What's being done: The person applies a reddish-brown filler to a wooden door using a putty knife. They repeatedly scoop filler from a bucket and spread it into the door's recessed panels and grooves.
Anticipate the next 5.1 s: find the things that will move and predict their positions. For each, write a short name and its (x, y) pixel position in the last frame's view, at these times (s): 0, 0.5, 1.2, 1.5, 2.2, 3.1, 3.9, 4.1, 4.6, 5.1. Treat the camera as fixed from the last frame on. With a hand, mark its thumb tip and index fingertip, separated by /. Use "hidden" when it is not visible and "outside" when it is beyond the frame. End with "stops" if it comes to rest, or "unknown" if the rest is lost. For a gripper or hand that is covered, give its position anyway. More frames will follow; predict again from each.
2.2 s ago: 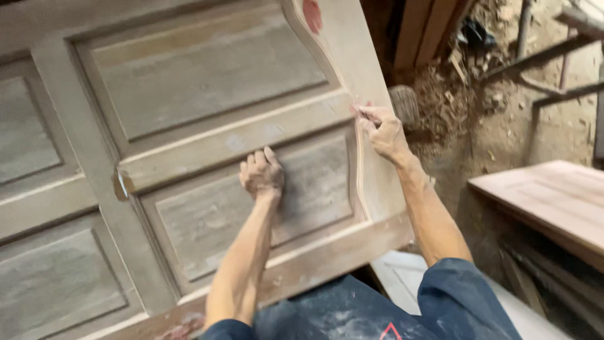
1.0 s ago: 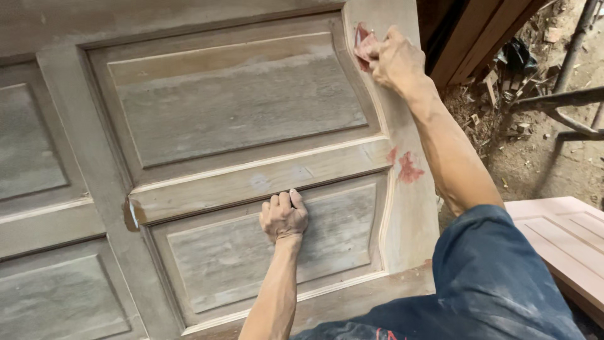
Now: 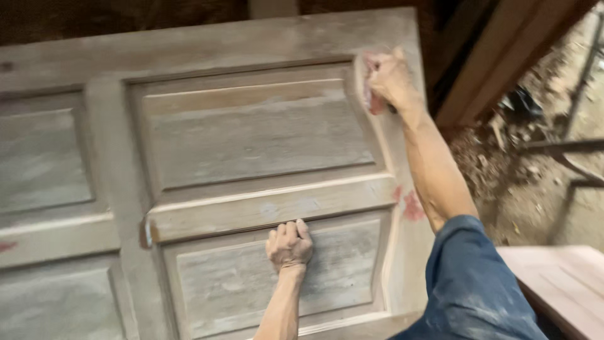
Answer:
putty knife: (379, 79) (357, 123) (172, 198) (107, 114) (96, 171) (95, 282) outside outside outside outside
left hand: (300, 220)/(296, 230) (290, 203)/(288, 210) (118, 250)/(129, 254) (98, 258)/(104, 266) (98, 247)/(104, 253) (24, 279)/(41, 277) outside outside outside outside
right hand: (375, 72)/(366, 67) (341, 119)/(338, 108) (157, 196)/(162, 177) (99, 118)/(97, 102) (81, 169)/(86, 161) (79, 276)/(87, 260) outside outside outside outside

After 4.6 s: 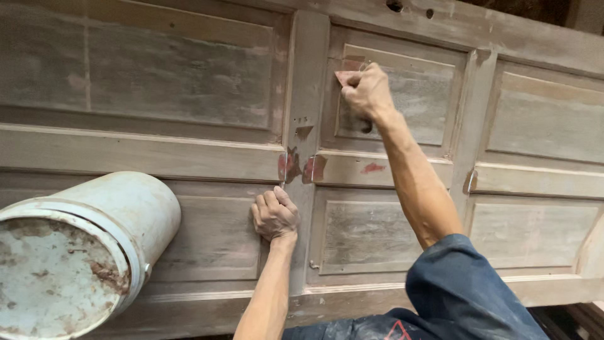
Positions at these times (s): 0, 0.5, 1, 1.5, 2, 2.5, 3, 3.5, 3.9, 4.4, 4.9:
putty knife: (353, 90) (372, 86) (261, 75) (270, 72) (315, 208) (457, 298) (465, 264) (471, 256) (484, 255) (493, 261) (494, 254)
left hand: (278, 188)/(275, 200) (273, 188)/(272, 199) (273, 187)/(272, 199) (274, 184)/(274, 195) (265, 191)/(261, 200) (346, 218)/(340, 224) (379, 225)/(369, 227) (379, 223)/(370, 226) (379, 223)/(370, 226) (382, 221)/(372, 226) (382, 214)/(371, 218)
right hand: (347, 81)/(348, 87) (362, 89)/(362, 84) (254, 80)/(255, 68) (267, 74)/(265, 73) (315, 206)/(305, 194) (461, 293)/(452, 283) (461, 273)/(462, 262) (471, 265)/(470, 257) (482, 264)/(481, 258) (494, 262)/(484, 252) (494, 249)/(491, 238)

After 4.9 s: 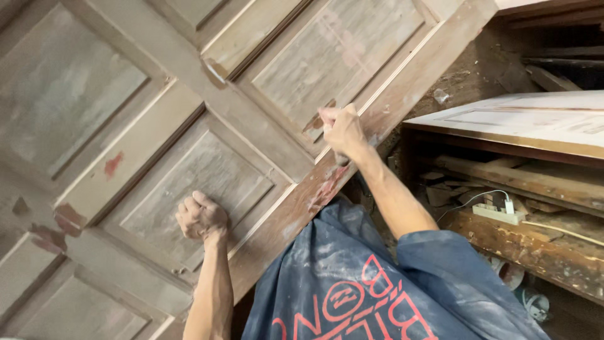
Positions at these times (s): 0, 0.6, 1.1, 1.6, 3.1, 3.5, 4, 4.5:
putty knife: (332, 127) (334, 156) (328, 163) (256, 211) (387, 177) (379, 177) (340, 139) (333, 139)
left hand: (197, 194)/(199, 203) (200, 201)/(203, 210) (206, 198)/(211, 202) (194, 255)/(205, 256) (257, 199)/(254, 205) (262, 202)/(261, 209) (264, 210)/(262, 215) (265, 210)/(263, 216)
right hand: (326, 123)/(319, 115) (329, 164)/(321, 155) (321, 164)/(317, 156) (257, 220)/(250, 210) (385, 185)/(386, 170) (375, 177)/(369, 164) (337, 144)/(327, 134) (334, 151)/(326, 144)

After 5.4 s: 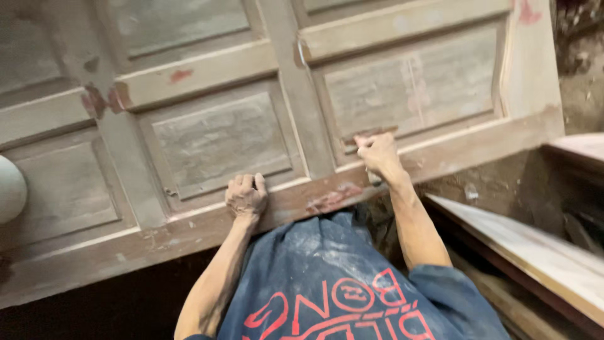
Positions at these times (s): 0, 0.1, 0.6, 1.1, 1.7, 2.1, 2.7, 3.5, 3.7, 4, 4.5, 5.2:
putty knife: (366, 153) (360, 136) (336, 54) (319, 72) (298, 55) (304, 76) (223, 111) (157, 189) (114, 185) outside outside (136, 143)
left hand: (260, 175)/(255, 181) (258, 161)/(255, 168) (258, 136)/(255, 146) (259, 136)/(256, 144) (261, 137)/(258, 146) (264, 138)/(263, 146) (284, 136)/(278, 139) outside outside outside outside outside
right hand: (364, 144)/(360, 143) (353, 132)/(348, 120) (341, 63)/(327, 51) (317, 76)/(307, 71) (299, 66)/(287, 56) (294, 73)/(296, 75) (211, 108)/(216, 104) (139, 187)/(144, 180) (102, 190)/(101, 172) outside outside (138, 156)/(137, 140)

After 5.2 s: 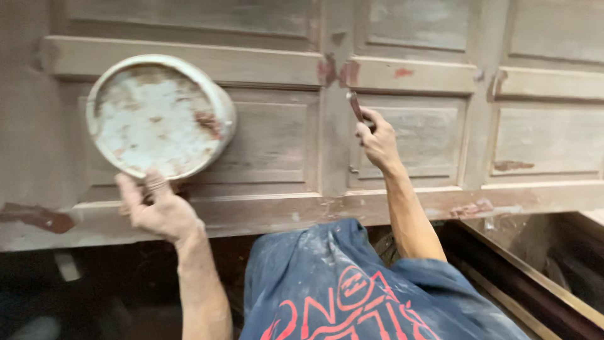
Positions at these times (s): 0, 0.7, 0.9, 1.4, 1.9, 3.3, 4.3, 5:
putty knife: (359, 113) (384, 83) (380, 85) (403, 85) (376, 95) (320, 76) (338, 48) (337, 39)
left hand: (146, 169)/(122, 168) (292, 134)/(284, 133) (294, 132)/(285, 131) (292, 133)/(284, 131) (293, 133)/(285, 133) (288, 133)/(281, 133) stops
right hand: (359, 126)/(357, 111) (381, 91)/(378, 75) (379, 97)/(374, 86) (402, 97)/(398, 85) (374, 97)/(369, 87) (329, 90)/(318, 77) (347, 72)/(336, 57) (338, 51)/(328, 52)

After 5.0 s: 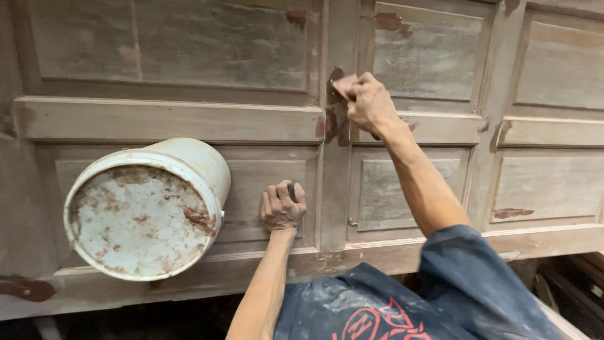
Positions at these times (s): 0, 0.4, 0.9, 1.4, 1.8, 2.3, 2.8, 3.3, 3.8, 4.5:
putty knife: (351, 94) (346, 88) (379, 78) (390, 38) (386, 59) (306, 36) (378, 151) (361, 134) (360, 140) (420, 209)
left hand: (295, 184)/(288, 185) (297, 184)/(289, 185) (295, 184)/(288, 184) (294, 180)/(286, 180) (293, 180)/(286, 180) (293, 181)/(286, 181) (303, 172)/(297, 172) (303, 183)/(296, 183) (304, 179)/(296, 179) (316, 192)/(308, 190)
right hand: (351, 108)/(340, 107) (347, 93)/(341, 89) (378, 76)/(370, 71) (393, 42)/(384, 47) (379, 55)/(378, 50) (291, 27)/(307, 37) (374, 139)/(372, 129) (369, 151)/(360, 132) (358, 143)/(348, 129) (418, 202)/(412, 192)

